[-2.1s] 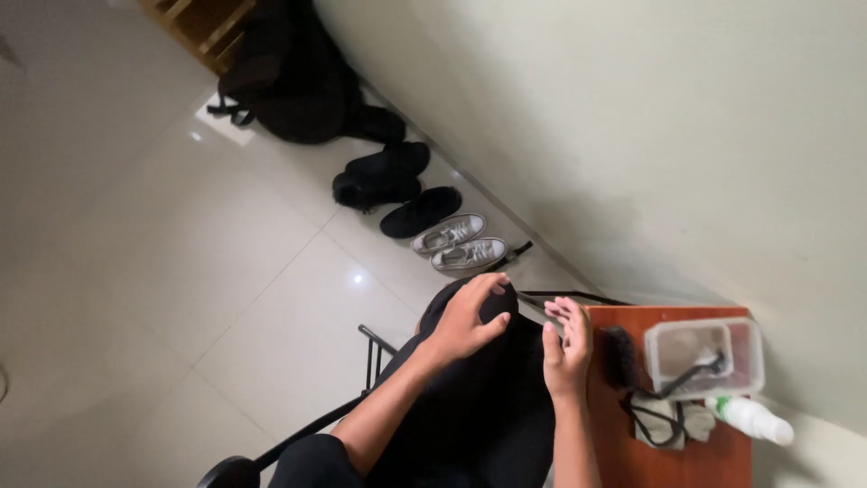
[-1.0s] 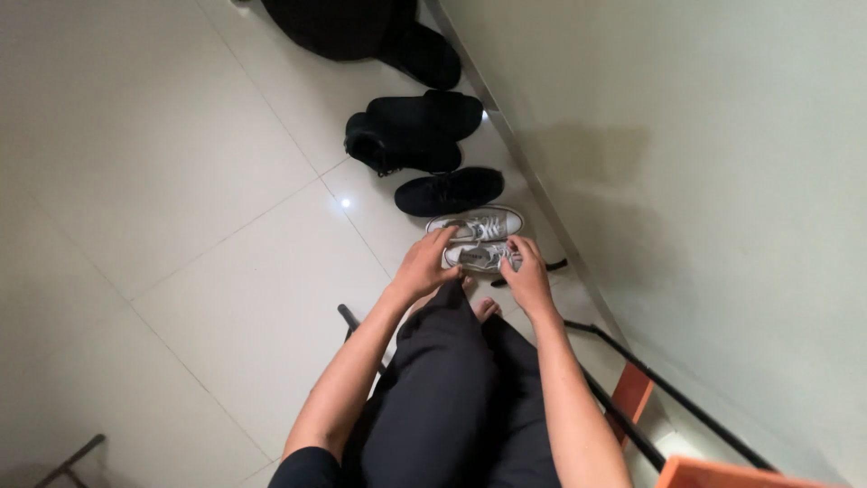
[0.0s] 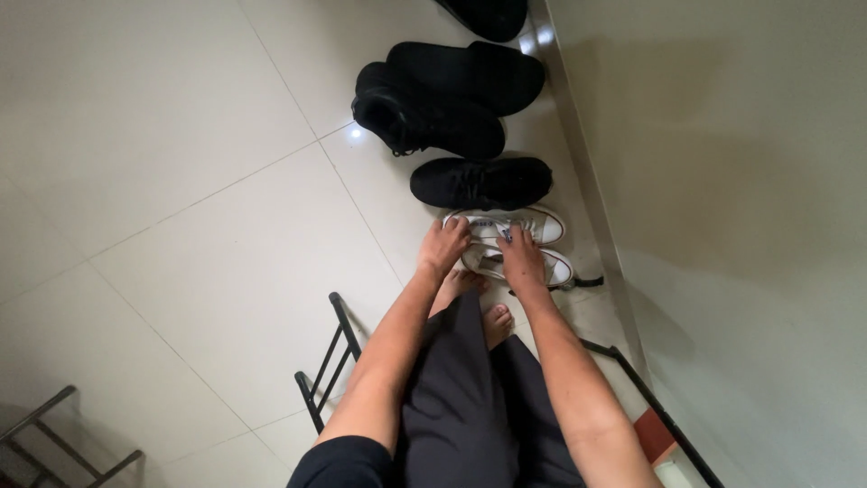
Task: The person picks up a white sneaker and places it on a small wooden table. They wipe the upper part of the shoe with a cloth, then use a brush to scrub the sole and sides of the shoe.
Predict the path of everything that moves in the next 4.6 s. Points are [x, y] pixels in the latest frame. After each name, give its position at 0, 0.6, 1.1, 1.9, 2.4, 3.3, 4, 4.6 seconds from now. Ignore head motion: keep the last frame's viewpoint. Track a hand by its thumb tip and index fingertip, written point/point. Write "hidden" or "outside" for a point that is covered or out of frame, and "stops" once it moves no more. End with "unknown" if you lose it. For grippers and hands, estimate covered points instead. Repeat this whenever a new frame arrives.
white canvas sneaker: [503, 228] [514, 245] [550, 299] outside outside outside outside outside
left hand: [466, 241]/[466, 235] [475, 272]/[475, 256] [495, 319]/[493, 324] outside unknown
right hand: [507, 256]/[500, 240] [528, 266]/[521, 255] [571, 346]/[562, 343] outside outside unknown

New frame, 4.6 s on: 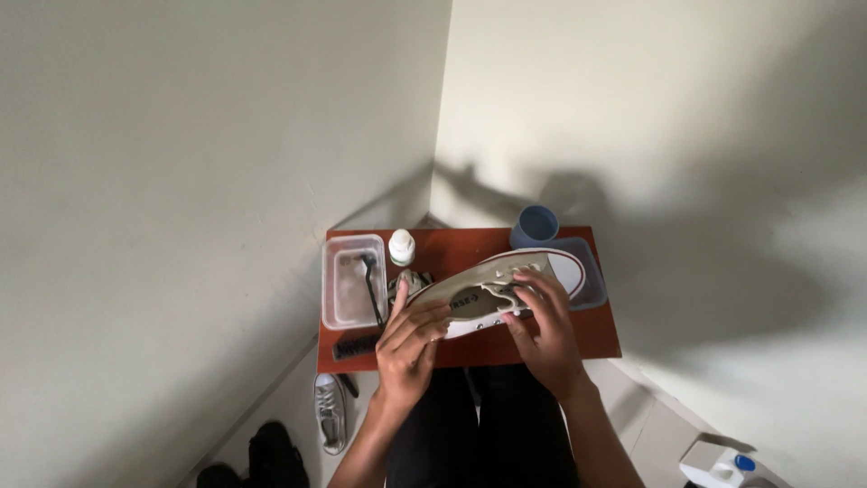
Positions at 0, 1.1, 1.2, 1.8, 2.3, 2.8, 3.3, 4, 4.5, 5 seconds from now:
white canvas sneaker: [494, 291] [491, 316] [488, 315] [496, 312] [497, 310] [495, 316] stops
left hand: [441, 330]/[449, 332] [465, 347]/[464, 358] [467, 346]/[467, 355] [509, 362]/[506, 363] [496, 342]/[476, 310] [481, 320]/[479, 318] [500, 338]/[473, 315] [477, 317]/[479, 316] [486, 319]/[483, 318] [499, 339]/[489, 304]
right hand: [505, 312]/[510, 291] [496, 324]/[503, 301] [496, 322]/[500, 300] [511, 323]/[507, 302] [504, 323]/[514, 302] [514, 315]/[509, 304] [515, 316]/[516, 309] [513, 319]/[518, 308] [513, 318]/[517, 307] [512, 312]/[509, 312]

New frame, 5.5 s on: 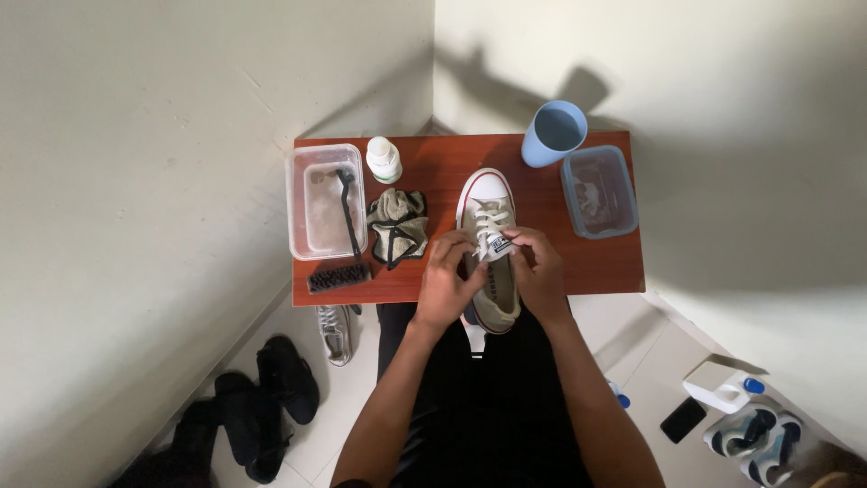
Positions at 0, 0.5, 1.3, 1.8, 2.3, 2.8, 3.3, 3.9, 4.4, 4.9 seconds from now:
left hand: [485, 263]/[473, 252] [465, 249]/[468, 248] [468, 253]/[460, 252] [476, 248]/[473, 245] [472, 255]/[468, 247] [480, 246]/[485, 236] [481, 247]/[473, 243] [488, 246]/[471, 259] [486, 271]/[474, 257] [474, 270]/[468, 253]
right hand: [511, 243]/[511, 242] [510, 249]/[509, 247] [504, 256]/[508, 239] [503, 255]/[506, 238] [514, 249]/[507, 243] [508, 235]/[508, 231] [502, 237]/[502, 232] [494, 245]/[493, 238] [502, 258]/[510, 238] [505, 266]/[513, 245]

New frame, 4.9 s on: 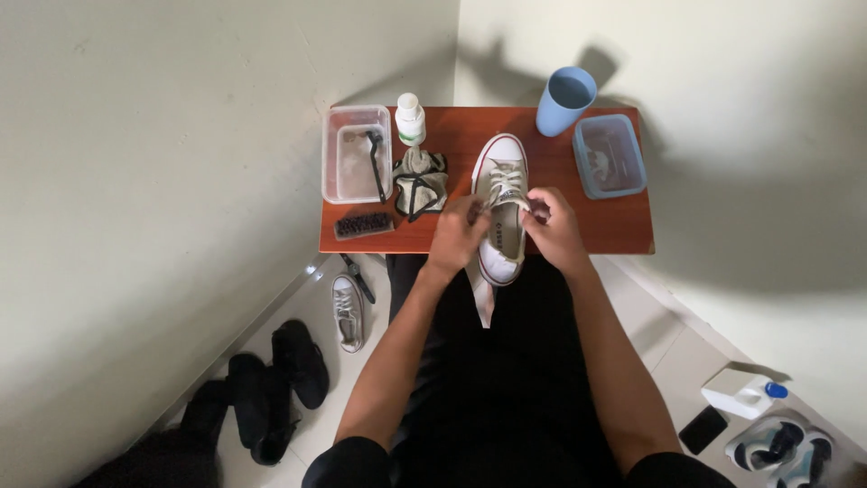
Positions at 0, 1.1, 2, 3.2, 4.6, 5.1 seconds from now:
right hand: [522, 214]/[530, 194] [488, 207]/[488, 200] [488, 197]/[489, 198] [515, 198]/[519, 193] [523, 202]/[516, 194] [513, 219]/[508, 203]

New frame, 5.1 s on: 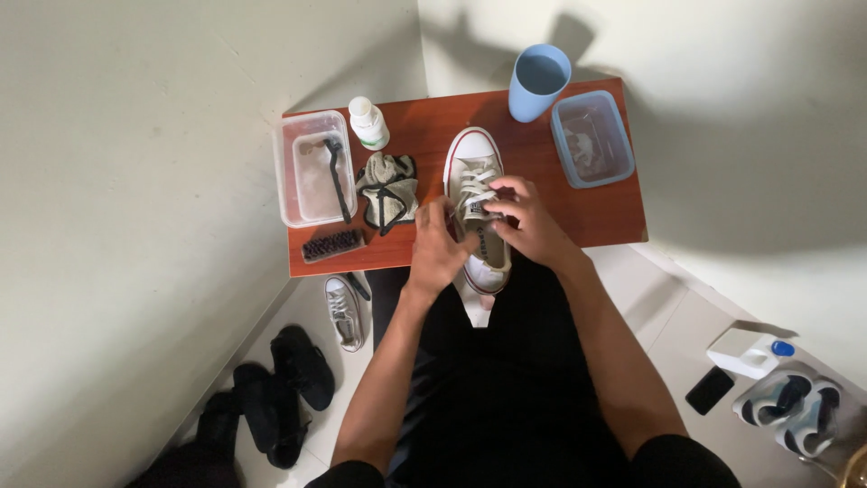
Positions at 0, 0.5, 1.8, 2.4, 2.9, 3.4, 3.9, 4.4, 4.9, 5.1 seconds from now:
white canvas sneaker: [478, 209] [476, 209] [480, 214] [481, 214] [482, 211] [482, 211] [482, 211] [482, 211] [479, 217] [485, 226]
grey-green cloth with black trim: [387, 191] [387, 191] [387, 191] [382, 185] [442, 159] [627, 216] [597, 202] [596, 211] stops
left hand: [472, 239]/[453, 210] [467, 222]/[458, 203] [463, 224]/[456, 216] [407, 210]/[414, 175] [448, 176]/[452, 150] [626, 223]/[636, 199] [595, 247]/[599, 225] [513, 252]/[514, 239] [470, 282]/[479, 258] [481, 287]/[469, 237]
right hand: [492, 224]/[483, 209] [491, 230]/[501, 198] [492, 212]/[493, 197] [482, 200]/[486, 185] [445, 216]/[451, 135] [608, 224]/[630, 212] [577, 227]/[606, 196] [522, 267]/[538, 240] [483, 275]/[493, 277] [508, 272]/[515, 273]

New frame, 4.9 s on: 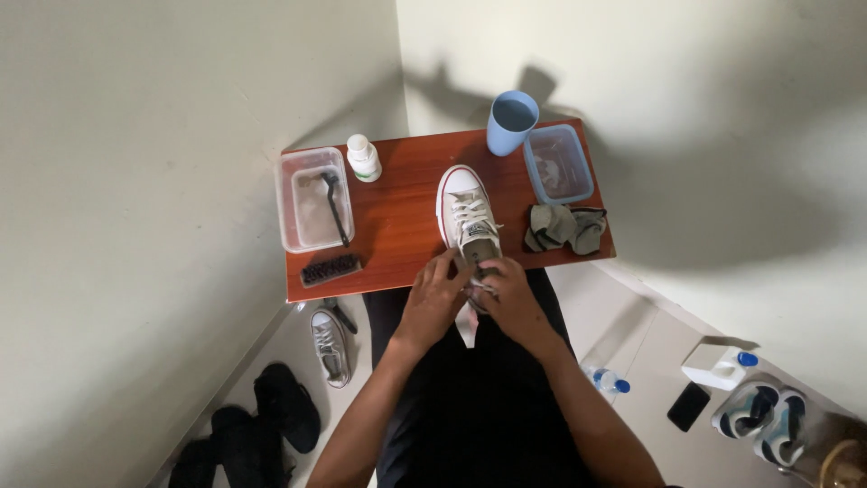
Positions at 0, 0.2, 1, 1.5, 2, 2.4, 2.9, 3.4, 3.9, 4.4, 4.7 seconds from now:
white canvas sneaker: [469, 236] [475, 242] [469, 231] [457, 229] [459, 236] [469, 230] [470, 238] [474, 242] [466, 239] [457, 236] [448, 225]
left hand: [465, 294]/[472, 271] [475, 297]/[462, 251] [429, 257]/[423, 226] [428, 256]/[414, 228] [436, 267]/[424, 243] [434, 252]/[408, 222] [463, 272]/[443, 259] [461, 273]/[451, 270] [434, 252]/[447, 201] [432, 268]/[422, 213] [434, 260]/[413, 212]
right hand: [476, 288]/[485, 290] [500, 281]/[505, 283] [513, 204]/[515, 193] [489, 233]/[492, 195] [496, 239]/[500, 208] [501, 221]/[544, 198] [473, 223]/[492, 193] [465, 234]/[468, 200] [468, 263]/[488, 214] [499, 258]/[478, 205] [491, 245]/[461, 192]

